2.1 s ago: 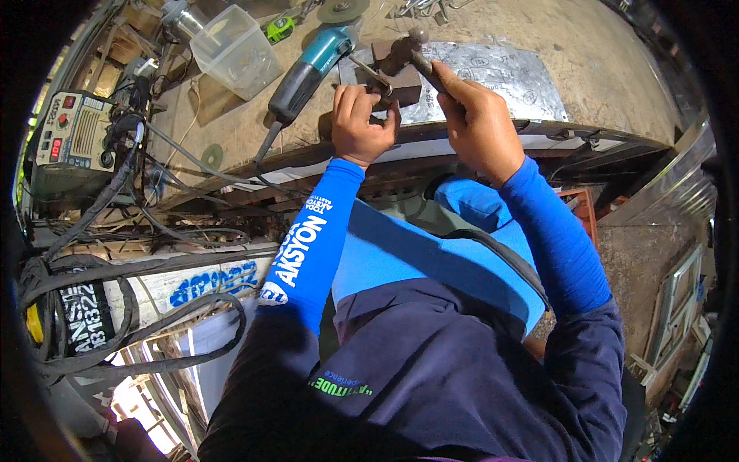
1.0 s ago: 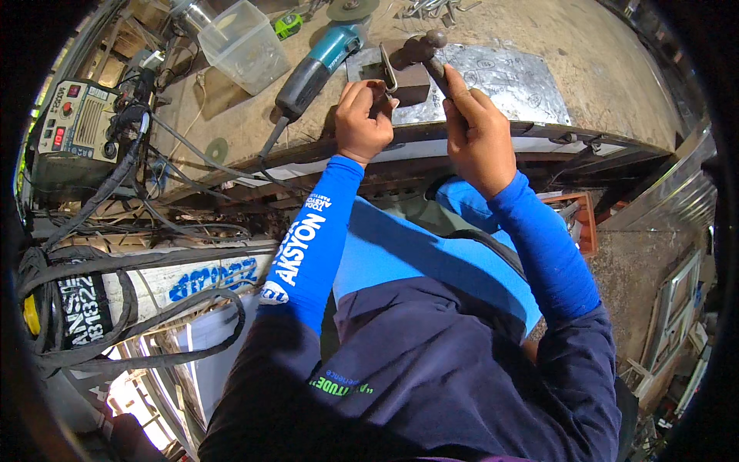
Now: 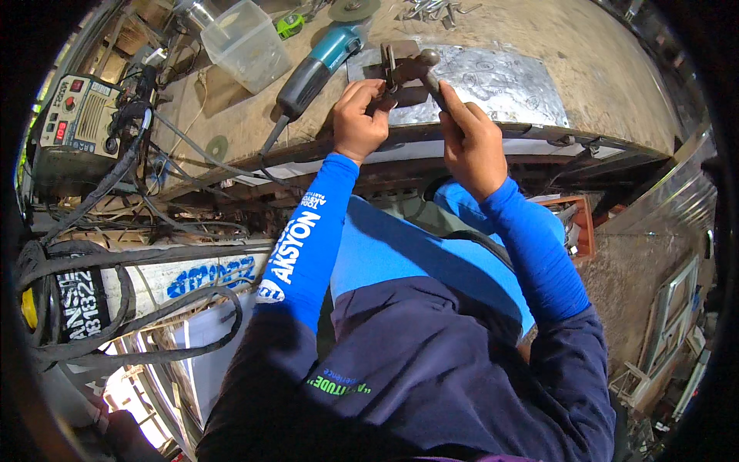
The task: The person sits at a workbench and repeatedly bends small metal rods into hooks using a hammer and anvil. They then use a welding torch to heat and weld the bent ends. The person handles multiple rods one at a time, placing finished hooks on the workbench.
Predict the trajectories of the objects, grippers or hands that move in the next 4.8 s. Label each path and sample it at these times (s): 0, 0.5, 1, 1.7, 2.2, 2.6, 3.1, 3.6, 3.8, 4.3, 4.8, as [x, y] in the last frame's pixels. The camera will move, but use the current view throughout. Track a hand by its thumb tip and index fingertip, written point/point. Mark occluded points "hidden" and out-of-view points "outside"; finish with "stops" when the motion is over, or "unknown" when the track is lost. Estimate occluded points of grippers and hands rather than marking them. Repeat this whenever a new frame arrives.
ball-peen hammer: [438, 94] [488, 145] [503, 195] [484, 200] [484, 200] [483, 124] [443, 83] [439, 76] [439, 75] [446, 71] [431, 74]
bent steel hook with tab: [390, 69] [397, 72] [378, 61] [399, 62] [395, 80] [393, 92] [394, 102] [395, 104] [397, 104] [391, 101] [399, 99]
left hand: [391, 102]/[382, 93] [399, 103]/[387, 87] [357, 74]/[363, 66] [372, 64]/[371, 74] [390, 58]/[374, 61] [395, 69]/[373, 69] [387, 79]/[377, 72] [385, 81]/[375, 75] [386, 79]/[375, 76] [375, 84]/[361, 93] [384, 87]/[384, 95]
right hand: [446, 121]/[441, 82] [482, 162]/[493, 131] [496, 208]/[508, 183] [478, 216]/[490, 189] [478, 216]/[486, 191] [486, 154]/[489, 116] [461, 108]/[449, 79] [461, 106]/[446, 73] [460, 107]/[448, 72] [459, 99]/[450, 66] [447, 98]/[437, 68]

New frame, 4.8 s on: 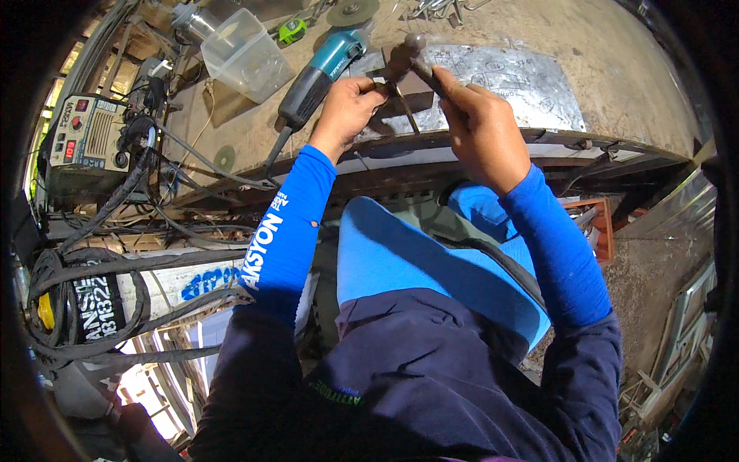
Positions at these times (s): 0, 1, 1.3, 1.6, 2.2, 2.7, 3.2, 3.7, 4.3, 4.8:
ball-peen hammer: [431, 79] [441, 79] [548, 70] [555, 75] [547, 90] [548, 89] [545, 86] [546, 82] [542, 72] [543, 73]
bent steel hook with tab: [403, 104] [399, 107] [395, 109] [394, 111] [484, 174] [519, 198] [520, 219] [507, 226] [488, 181] [414, 71]
left hand: [388, 92]/[388, 100] [383, 98]/[377, 111] [384, 102]/[383, 111] [385, 104]/[380, 111] [460, 175]/[481, 157] [494, 197]/[516, 181] [504, 207]/[485, 212] [496, 198]/[479, 219] [469, 170]/[474, 184] [402, 73]/[395, 87]
right hand: [449, 105]/[437, 73] [456, 101]/[446, 75] [543, 77]/[547, 69] [560, 76]/[565, 76] [549, 71]/[556, 76] [545, 66]/[553, 76] [545, 65]/[551, 69] [545, 67]/[551, 72] stops

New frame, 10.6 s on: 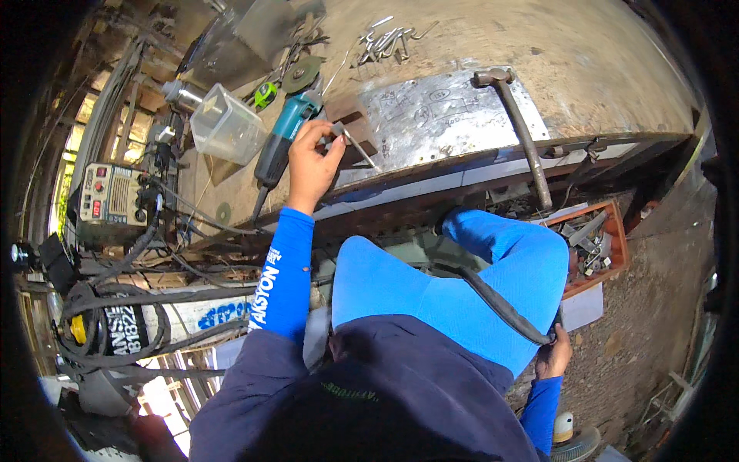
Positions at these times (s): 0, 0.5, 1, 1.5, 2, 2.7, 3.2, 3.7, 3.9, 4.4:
bent steel hook with tab: [356, 146] [367, 141] [401, 129] [391, 154] [386, 163] [388, 171] stops
black TIG welding torch: [555, 329] [607, 231] [485, 207] [481, 203] [473, 175] [464, 182] [456, 183] stops
left hand: [342, 138]/[335, 133] [343, 138]/[338, 135] [376, 115]/[371, 110] [401, 132]/[395, 125] [395, 139]/[386, 133] [390, 148]/[381, 144] stops
right hand: [559, 324]/[556, 320] [569, 272]/[591, 245] [473, 252]/[497, 216] [476, 243]/[493, 218] [470, 209]/[497, 175] [472, 215]/[481, 185] [462, 216]/[475, 182] stops

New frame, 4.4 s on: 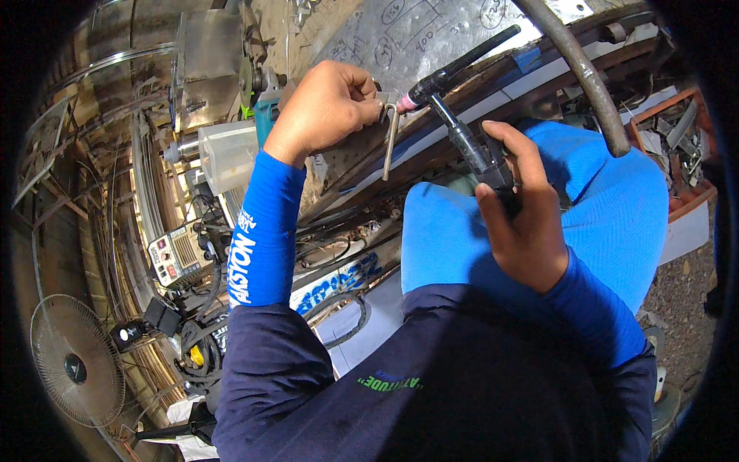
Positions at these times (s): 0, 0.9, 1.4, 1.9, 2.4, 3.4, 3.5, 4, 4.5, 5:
bent steel hook with tab: [391, 134] [391, 133] [391, 134] [387, 130] [364, 24] outside outside outside hidden hidden
black TIG welding torch: [464, 136] [462, 138] [469, 133] [519, 112] [517, 113] [514, 104] [510, 107] [512, 106] [496, 118] [487, 113]
bent steel hook with tab: hidden hidden hidden hidden hidden hidden hidden outside [381, 90] [394, 107]
left hand: [377, 108]/[365, 111] [375, 108]/[364, 110] [375, 108]/[363, 111] [376, 106]/[372, 109] [342, 1]/[341, 8] outside outside outside [371, 51]/[367, 47] [379, 77]/[376, 72]
right hand: [491, 186]/[493, 128] [483, 184]/[493, 129] [489, 187]/[504, 128] [520, 175]/[547, 116] [516, 173]/[541, 116] [518, 170]/[544, 113] [516, 173]/[541, 116] [518, 174]/[544, 114] [510, 175]/[531, 114] [510, 162]/[526, 103]

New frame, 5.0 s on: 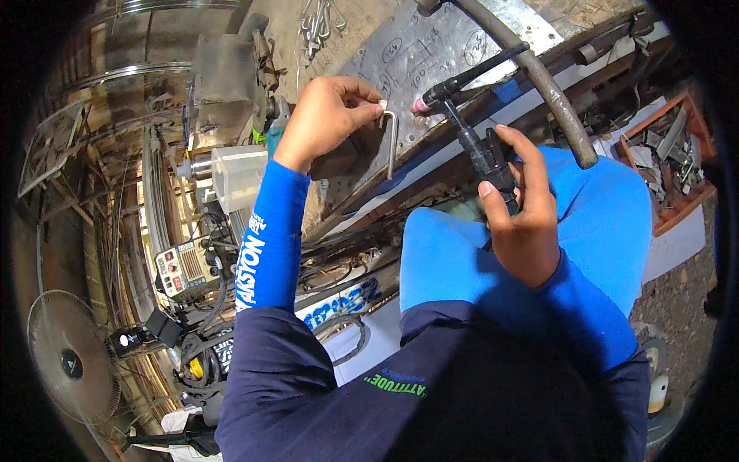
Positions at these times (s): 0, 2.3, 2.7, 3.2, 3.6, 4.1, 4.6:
black TIG welding torch: [471, 141] [457, 157] [457, 157] [459, 152] [473, 142] stops
bent steel hook with tab: [393, 137] [392, 153] [391, 161] [392, 150] [380, 146] outside outside
left hand: [380, 110]/[377, 106] [383, 124]/[380, 119] [379, 122]/[377, 116] [381, 120]/[380, 115] [374, 118]/[375, 111] outside [306, 1]/[296, 6]
right hand: [493, 183]/[504, 129] [476, 198]/[482, 156] [477, 195]/[482, 153] [478, 194]/[485, 151] [487, 188]/[497, 141] [491, 190]/[501, 140] [487, 194]/[495, 142]

